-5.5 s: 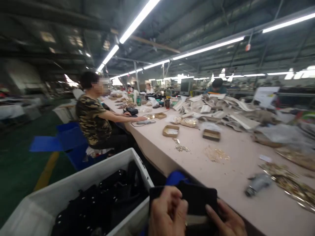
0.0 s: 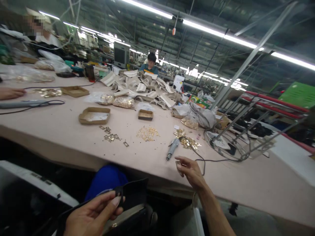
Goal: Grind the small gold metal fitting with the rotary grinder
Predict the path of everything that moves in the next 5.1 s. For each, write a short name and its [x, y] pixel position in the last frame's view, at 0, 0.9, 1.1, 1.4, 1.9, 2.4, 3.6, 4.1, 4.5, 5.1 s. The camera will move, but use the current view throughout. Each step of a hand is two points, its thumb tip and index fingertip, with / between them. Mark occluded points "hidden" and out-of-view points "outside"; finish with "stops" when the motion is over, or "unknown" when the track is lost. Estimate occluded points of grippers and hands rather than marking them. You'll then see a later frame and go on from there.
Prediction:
black leather bag: [125, 210] outside outside outside outside outside outside [119, 234] [109, 234] [106, 235]
gold metal clasp fitting: [179, 164] [121, 217] [121, 218] [122, 217] [115, 226] [121, 227] [120, 191] [119, 184] [116, 177] [112, 182]
left hand: [125, 197]/[119, 194] [122, 213]/[129, 204] [122, 213]/[128, 207] [124, 211]/[125, 210] [117, 205]/[120, 214] [123, 208]/[124, 218] [123, 192]/[127, 190] [119, 186]/[126, 188] [115, 184]/[120, 187] [112, 185]/[118, 189]
right hand: [180, 166]/[177, 160] [118, 205]/[119, 202] [117, 208]/[118, 204] [118, 206]/[120, 203] [117, 213]/[118, 207] [125, 220]/[124, 215] [121, 189]/[120, 195] [121, 182]/[118, 190] [117, 170]/[117, 186] [109, 182]/[114, 186]

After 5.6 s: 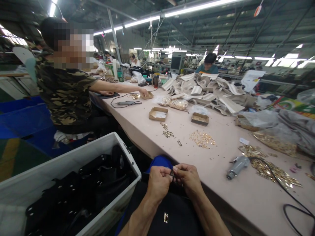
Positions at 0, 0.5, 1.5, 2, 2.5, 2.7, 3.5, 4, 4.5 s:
black leather bag: [166, 213] [169, 210] [170, 195] [173, 193] [174, 185] [176, 185] [166, 212] [165, 215] [166, 216]
gold metal clasp fitting: [173, 174] [174, 173] [171, 164] [171, 164] [170, 163] [170, 163] [170, 171] stops
small metal backing plate: [179, 143] [179, 143] [179, 143] [179, 143] [176, 141] [177, 141] [172, 170] stops
left hand: [172, 179]/[177, 176] [172, 179]/[177, 176] [171, 166]/[170, 169] [171, 166]/[172, 169] [171, 164]/[171, 169] [171, 165]/[171, 168] [170, 173]/[176, 170] [168, 177]/[176, 169] [171, 174]/[176, 172]
right hand: [172, 166]/[174, 173] [172, 166]/[175, 174] [228, 158]/[237, 162] [193, 145]/[195, 145] [177, 143]/[177, 144] [177, 145]/[176, 145] [171, 164]/[172, 163] stops

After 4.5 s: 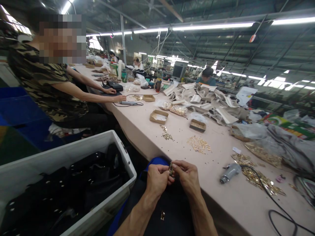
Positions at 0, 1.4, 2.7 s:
black leather bag: [164, 211] [167, 208] [170, 216]
left hand: [170, 172]/[175, 171] [171, 170]/[172, 171] [178, 171]/[176, 172]
right hand: [172, 164]/[172, 163] [172, 166]/[168, 167] [178, 168]/[172, 164]

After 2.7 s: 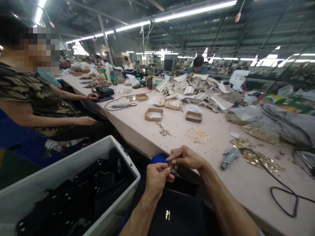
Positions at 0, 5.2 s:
grey corded rotary grinder: [230, 157] [232, 133]
right hand: [173, 164]/[167, 161] [230, 130]/[235, 131]

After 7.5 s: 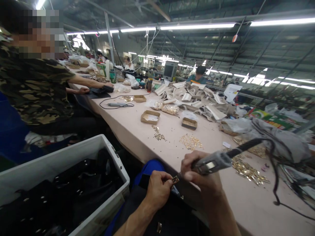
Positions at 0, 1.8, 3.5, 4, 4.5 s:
black leather bag: [162, 220] hidden hidden hidden [183, 186]
gold metal clasp fitting: [175, 180] hidden hidden hidden [174, 167]
small metal backing plate: [175, 180] hidden hidden hidden [174, 167]
grey corded rotary grinder: [211, 164] [220, 148] [219, 147] [219, 147] [225, 148]
right hand: [188, 172]/[189, 163] [218, 144]/[222, 144] [218, 143]/[221, 144] [218, 143]/[221, 144] [224, 143]/[227, 143]

